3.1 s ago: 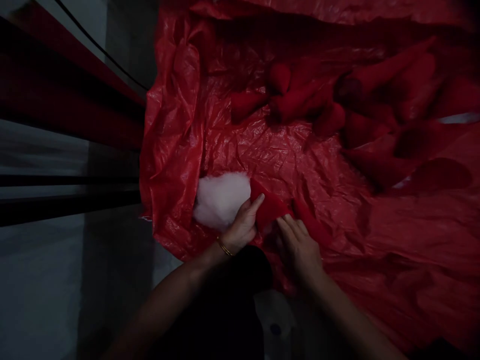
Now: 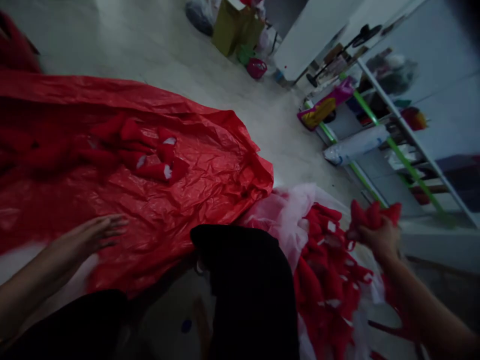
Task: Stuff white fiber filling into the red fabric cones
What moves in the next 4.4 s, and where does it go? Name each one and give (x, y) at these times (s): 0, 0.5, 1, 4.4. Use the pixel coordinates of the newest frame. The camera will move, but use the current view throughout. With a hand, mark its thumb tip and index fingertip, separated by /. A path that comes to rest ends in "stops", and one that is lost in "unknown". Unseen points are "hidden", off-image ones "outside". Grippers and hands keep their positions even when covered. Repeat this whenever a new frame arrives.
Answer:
red fabric cone: (154, 172) (154, 172) (154, 172) (62, 256)
left hand: (112, 217)/(121, 218) (116, 232)/(117, 229) (92, 241)/(97, 244) (42, 244)/(54, 243)

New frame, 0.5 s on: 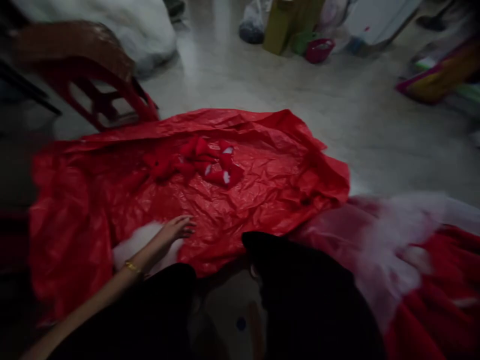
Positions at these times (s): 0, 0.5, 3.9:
red fabric cone: (216, 177) (216, 177) (165, 233)
left hand: (189, 222)/(190, 220) (178, 226)/(180, 228) (156, 223)/(161, 224)

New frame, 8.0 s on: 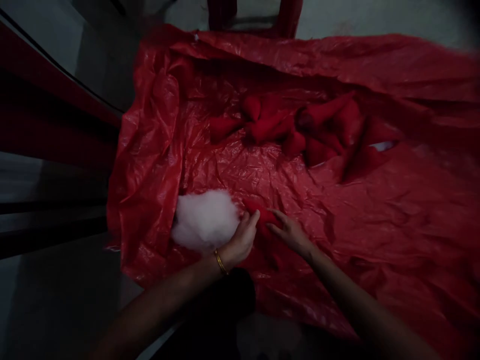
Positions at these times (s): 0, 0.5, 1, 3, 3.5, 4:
red fabric cone: (259, 213) (313, 245) stops
red fabric cone: (319, 152) (324, 153) (306, 188) (219, 220) (229, 218) (234, 219)
right hand: (270, 223)/(266, 209) (321, 165)/(329, 151) (312, 198)/(306, 194) unknown

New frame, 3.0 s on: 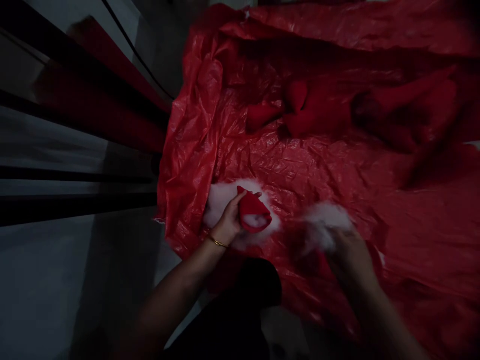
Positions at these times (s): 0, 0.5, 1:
red fabric cone: (253, 209) (267, 209) (271, 210)
left hand: (248, 193)/(255, 195) (267, 192)/(263, 191) (268, 196)/(266, 194)

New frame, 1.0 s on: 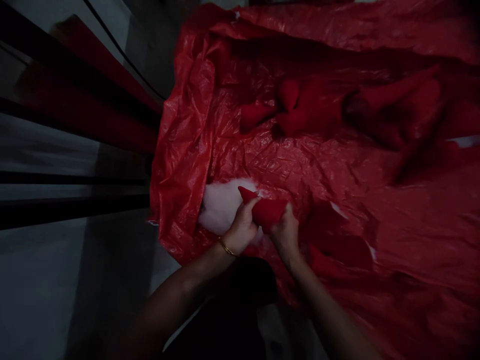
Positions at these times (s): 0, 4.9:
left hand: (262, 195)/(260, 193) (270, 214)/(264, 201)

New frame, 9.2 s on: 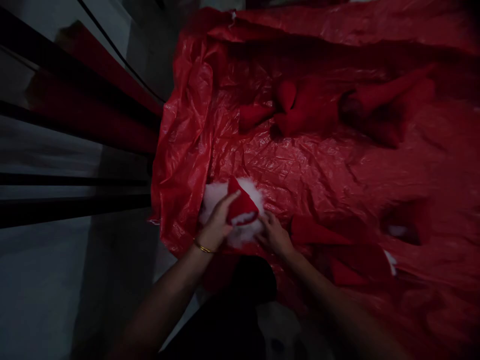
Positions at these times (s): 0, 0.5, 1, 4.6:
red fabric cone: (241, 204) (248, 212) (259, 204) (252, 207)
small tuft of white fiber filling: (257, 226) (293, 223) (268, 214) hidden
left hand: (241, 192)/(243, 193) (248, 212)/(246, 203) (259, 193)/(265, 197) (252, 191)/(258, 197)
right hand: (260, 232)/(258, 218) (298, 224)/(302, 226) (266, 223)/(260, 227) (262, 233)/(250, 217)

